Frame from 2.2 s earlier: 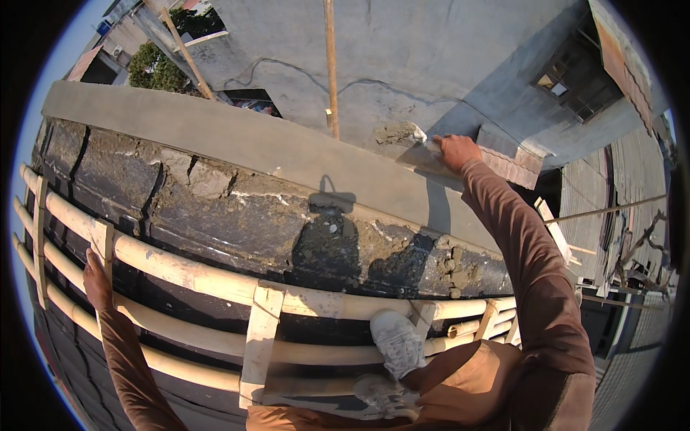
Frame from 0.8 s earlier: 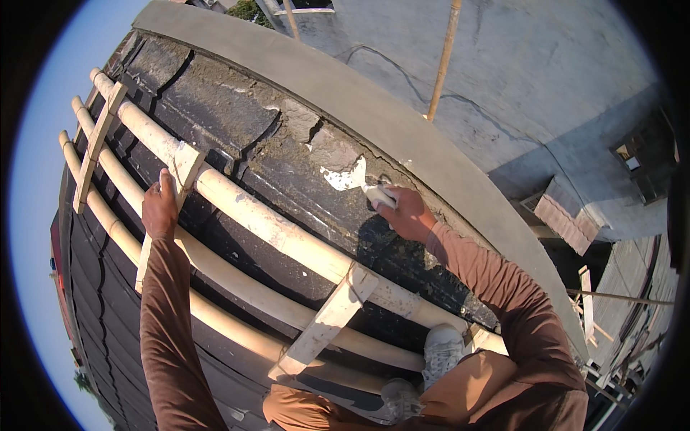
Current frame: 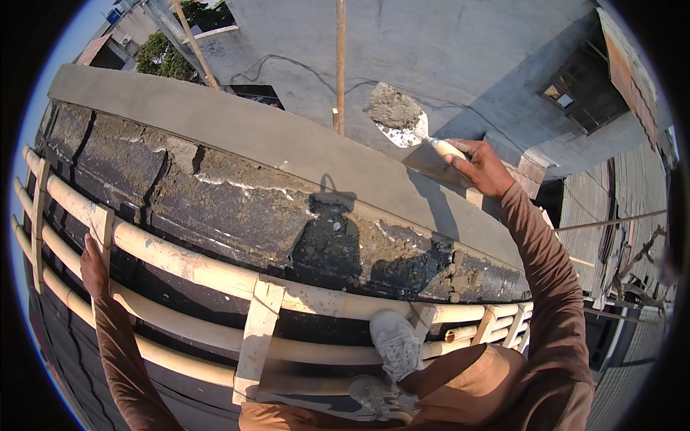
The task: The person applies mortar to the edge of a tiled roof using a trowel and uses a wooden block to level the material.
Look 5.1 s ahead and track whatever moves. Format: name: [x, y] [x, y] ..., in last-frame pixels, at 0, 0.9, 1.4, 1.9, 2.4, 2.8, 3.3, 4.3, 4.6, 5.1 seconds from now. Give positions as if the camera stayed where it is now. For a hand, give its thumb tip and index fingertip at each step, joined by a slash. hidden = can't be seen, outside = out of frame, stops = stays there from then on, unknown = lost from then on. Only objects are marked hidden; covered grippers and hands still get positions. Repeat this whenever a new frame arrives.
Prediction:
metal trowel with pale handle: [420, 130] [350, 149] [227, 188] [231, 214] [334, 216] [430, 135] [425, 145] [219, 155] [214, 168] [227, 181]
flat mortar chunk: [181, 154] [181, 154] [181, 154] [190, 192] [281, 175] [399, 106] hidden hidden hidden hidden
right hand: [444, 160]/[442, 153] [385, 184]/[377, 172] [242, 203]/[248, 206] [251, 231]/[253, 221] [368, 238]/[355, 227] [445, 158]/[442, 143] [440, 167]/[439, 152] [235, 191]/[232, 166] [230, 195]/[231, 172] [242, 211]/[243, 186]

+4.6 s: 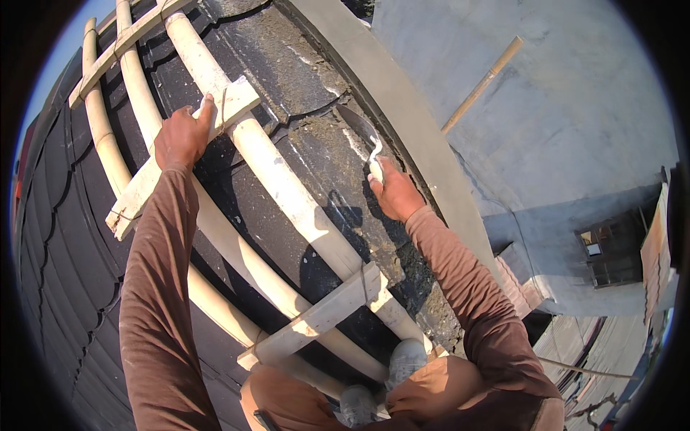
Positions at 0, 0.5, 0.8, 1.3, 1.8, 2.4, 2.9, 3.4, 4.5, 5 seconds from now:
metal trowel with pale handle: [373, 144] [377, 163] [433, 203] [435, 210] [447, 232] [428, 235] [419, 213] [411, 218] [398, 285] [400, 298]
left hand: [210, 94]/[187, 107] [208, 98]/[183, 110] [208, 95]/[182, 107] [204, 96]/[178, 108] [199, 95]/[172, 106] [200, 95]/[174, 108] [202, 95]/[182, 111] [195, 93]/[184, 104] [179, 96]/[168, 90] [180, 96]/[169, 90]
right hand: [374, 176]/[382, 158] [377, 197]/[385, 176] [425, 236]/[435, 214] [427, 240]/[436, 220] [438, 265]/[445, 247] [425, 268]/[435, 258] [411, 246]/[419, 238] [402, 252]/[408, 248] [399, 316]/[401, 307] [403, 330]/[406, 319]

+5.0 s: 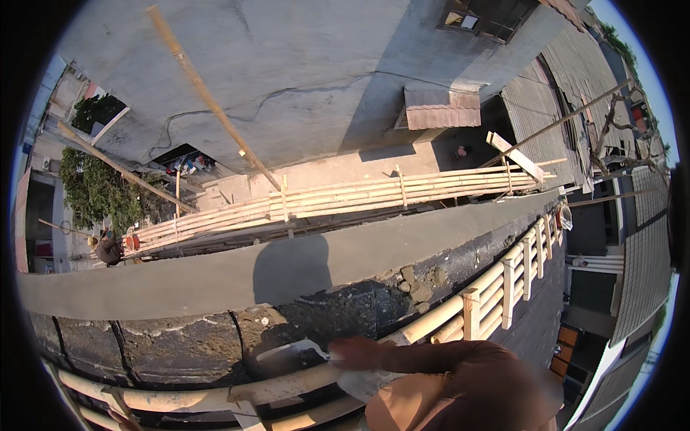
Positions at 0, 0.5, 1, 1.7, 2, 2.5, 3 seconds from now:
metal trowel with pale handle: [306, 346] [320, 341] [263, 369] [178, 361] [171, 349] [258, 351] [191, 310]
left hand: [110, 403]/[105, 401] [115, 410]/[109, 406] [111, 410]/[131, 420] [111, 407]/[130, 415] [109, 404]/[126, 410] [110, 405]/[123, 409] [121, 409]/[113, 403]
right hand: [335, 365]/[332, 350] [340, 364]/[342, 349] [290, 378]/[289, 370] [189, 362]/[194, 366] [183, 352]/[187, 355] [274, 357]/[278, 357] [217, 335]/[213, 315]

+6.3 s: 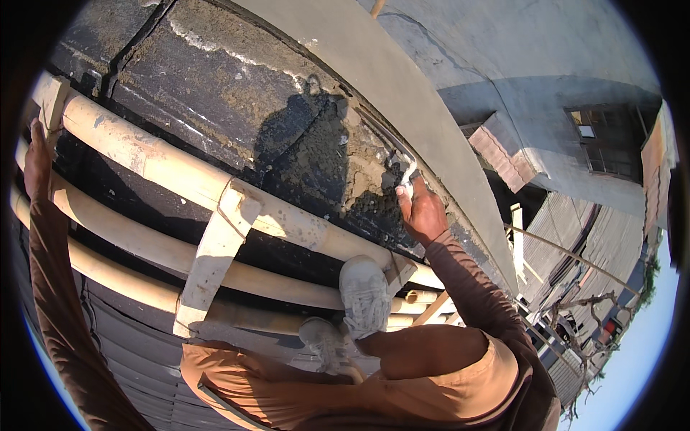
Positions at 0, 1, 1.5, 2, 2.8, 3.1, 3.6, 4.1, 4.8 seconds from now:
metal trowel with pale handle: [409, 162] [428, 176] [442, 203] [418, 181] [338, 151] [372, 126] [346, 76] [303, 45] [249, 17]
right hand: [398, 190]/[414, 184] [417, 197]/[431, 195] [428, 219]/[440, 216] [412, 208]/[424, 205] [360, 179]/[358, 178] [362, 162]/[369, 156] [338, 109]/[348, 114] [294, 72]/[306, 82] [238, 40]/[253, 50]

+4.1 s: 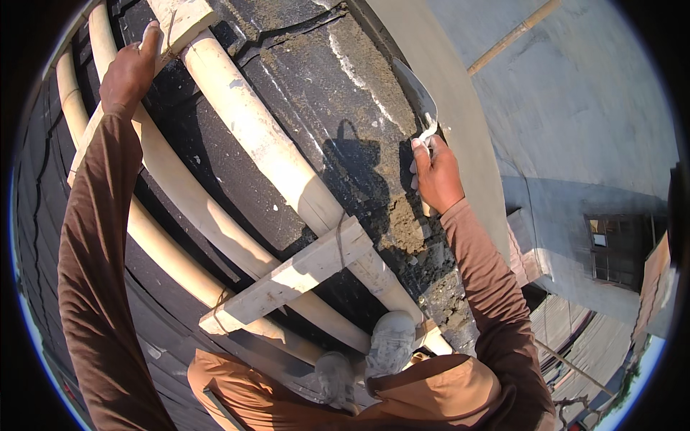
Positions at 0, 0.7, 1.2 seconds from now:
metal trowel with pale handle: [428, 121] [395, 74] [388, 57]
right hand: [415, 141]/[417, 152] [382, 90]/[385, 103] [378, 75]/[385, 89]

